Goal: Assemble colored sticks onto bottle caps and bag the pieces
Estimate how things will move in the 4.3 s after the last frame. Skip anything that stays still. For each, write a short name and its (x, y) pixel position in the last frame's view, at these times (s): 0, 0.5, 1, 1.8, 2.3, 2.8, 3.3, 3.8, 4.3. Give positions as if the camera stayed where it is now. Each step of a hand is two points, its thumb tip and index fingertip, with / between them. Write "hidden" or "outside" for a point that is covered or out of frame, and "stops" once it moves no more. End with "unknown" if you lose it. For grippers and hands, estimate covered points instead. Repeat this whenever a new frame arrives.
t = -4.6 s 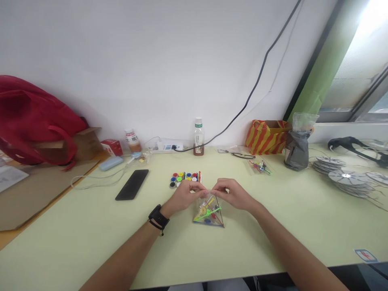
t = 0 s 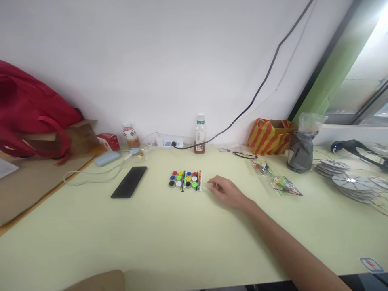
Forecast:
red bottle cap: (195, 174) (195, 174) (195, 173) (193, 163) (193, 161) (192, 162) (193, 161) (197, 160) (212, 191)
red stick: (200, 177) (200, 177) (200, 177) (200, 178) (201, 177) (201, 178) (202, 177) (211, 173) (214, 186)
right hand: (212, 187)/(209, 186) (204, 168)/(201, 168) (202, 172)/(200, 171) (204, 178)/(198, 179) (205, 172)/(199, 171) (207, 172)/(200, 173) (209, 172)/(204, 174) (219, 166)/(217, 168) (215, 183)/(213, 180)

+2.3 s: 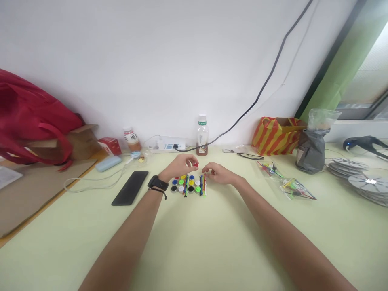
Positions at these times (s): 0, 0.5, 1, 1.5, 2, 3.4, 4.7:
red bottle cap: (195, 165) (195, 165) (195, 165) (200, 164) (217, 198) (211, 192) (212, 191)
red stick: (204, 180) (205, 182) (206, 181) (215, 177) (219, 192) (215, 192) (215, 191)
left hand: (199, 168)/(198, 166) (199, 169)/(198, 167) (199, 169)/(199, 167) (205, 165)/(206, 162) (222, 203)/(224, 205) (214, 196)/(216, 191) (213, 192)/(212, 187)
right hand: (208, 176)/(202, 175) (211, 176)/(203, 176) (213, 176)/(208, 178) (224, 170)/(221, 172) (220, 189)/(218, 185) (222, 189)/(220, 192) (225, 188)/(220, 175)

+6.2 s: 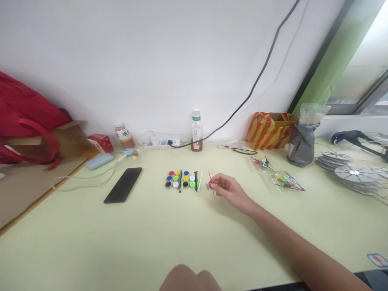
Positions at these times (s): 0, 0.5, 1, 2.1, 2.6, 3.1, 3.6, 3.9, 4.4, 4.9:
red bottle cap: (211, 185) (212, 185) (213, 184) (208, 195) (202, 189) (206, 192) (231, 163) (234, 165) (238, 168) (242, 172)
red stick: (212, 184) (213, 185) (213, 184) (209, 194) (204, 190) (207, 192) (230, 160) (239, 169) (241, 170) (242, 171)
right hand: (210, 185)/(211, 186) (210, 184)/(211, 186) (212, 184)/(213, 186) (208, 192)/(209, 186) (214, 186)/(221, 205) (206, 194)/(206, 195) (234, 166)/(231, 167) (246, 171)/(244, 176) (227, 178)/(222, 174) (209, 193)/(202, 187)

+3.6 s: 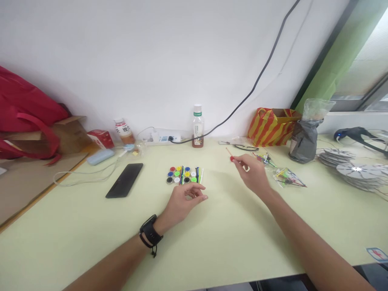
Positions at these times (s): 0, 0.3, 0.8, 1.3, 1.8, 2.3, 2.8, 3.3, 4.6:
red bottle cap: (232, 158) (235, 161) (239, 164) (243, 168) stops
red stick: (231, 155) (240, 165) (241, 166) stops
white bottle cap: (193, 174) (193, 174) (193, 174) (193, 174) (191, 180) (189, 187) (188, 190) (185, 195) (203, 189)
white stick: (202, 175) (202, 175) (202, 175) (203, 175) (207, 175) (213, 179) (219, 173) (218, 172) (207, 190)
left hand: (206, 195)/(205, 190) (193, 180)/(193, 176) (194, 187)/(198, 182) (195, 188)/(197, 186) (195, 187)/(199, 183) (196, 186)/(195, 186) (194, 189)/(192, 188) (187, 193)/(187, 193) (206, 194)/(206, 188)
right hand: (235, 162)/(232, 163) (246, 167)/(244, 172) (228, 174)/(223, 170) (209, 188)/(203, 183) (212, 185)/(208, 181) (219, 180)/(213, 181) (226, 175)/(218, 172) (224, 175)/(219, 171) (210, 189)/(209, 190)

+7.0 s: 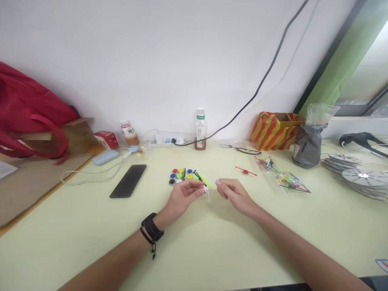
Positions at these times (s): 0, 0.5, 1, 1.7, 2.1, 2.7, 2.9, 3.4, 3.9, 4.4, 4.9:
white bottle cap: (206, 188) (207, 190) (217, 177) (234, 171) (238, 174) stops
white stick: (208, 193) (210, 195) (216, 175) (233, 170) (239, 173) stops
green bottle cap: (195, 178) (195, 178) (195, 178) (195, 178) (198, 182) (206, 197) (204, 195) (205, 198) (203, 193) (205, 190) (208, 192)
green stick: (204, 179) (204, 179) (204, 179) (204, 179) (204, 179) (212, 179) (216, 179) (220, 177) (217, 174) (210, 191) (212, 190)
left hand: (205, 191)/(204, 185) (208, 194)/(206, 188) (205, 191)/(204, 184) (192, 179)/(193, 176) (196, 190)/(200, 182) (207, 202)/(215, 189) (206, 198)/(211, 189) (209, 201)/(205, 199) (209, 198)/(203, 192) (210, 196)/(207, 190) (208, 197)/(210, 192)
right hand: (216, 182)/(226, 197) (210, 191)/(209, 193) (220, 178)/(217, 178) (240, 174)/(237, 178) (215, 189)/(207, 179) (218, 184)/(215, 185) (220, 183)/(217, 184) (224, 182)/(221, 181) (221, 178)/(223, 181) (211, 192)/(209, 193) (215, 189)/(212, 188)

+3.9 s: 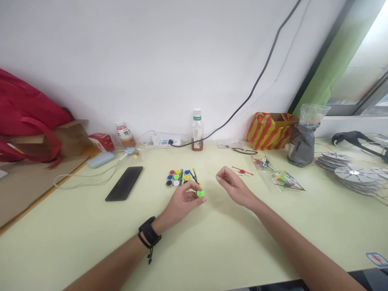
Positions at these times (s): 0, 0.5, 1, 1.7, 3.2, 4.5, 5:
green bottle cap: (200, 194) (202, 192) (204, 193) (205, 192) (202, 191) (223, 181) (225, 183)
green stick: (213, 175) (206, 192) (208, 191) (205, 200) (205, 191) (221, 179) (226, 182)
left hand: (206, 199)/(200, 194) (206, 197)/(204, 191) (205, 198)/(207, 193) (204, 195)/(204, 188) (202, 192)/(202, 186) (188, 185)/(189, 184) (193, 192)/(195, 190)
right hand: (217, 179)/(219, 182) (208, 193)/(205, 194) (211, 190)/(208, 189) (213, 185)/(209, 173) (208, 193)/(207, 192) (228, 182)/(226, 185) (202, 201)/(197, 191)

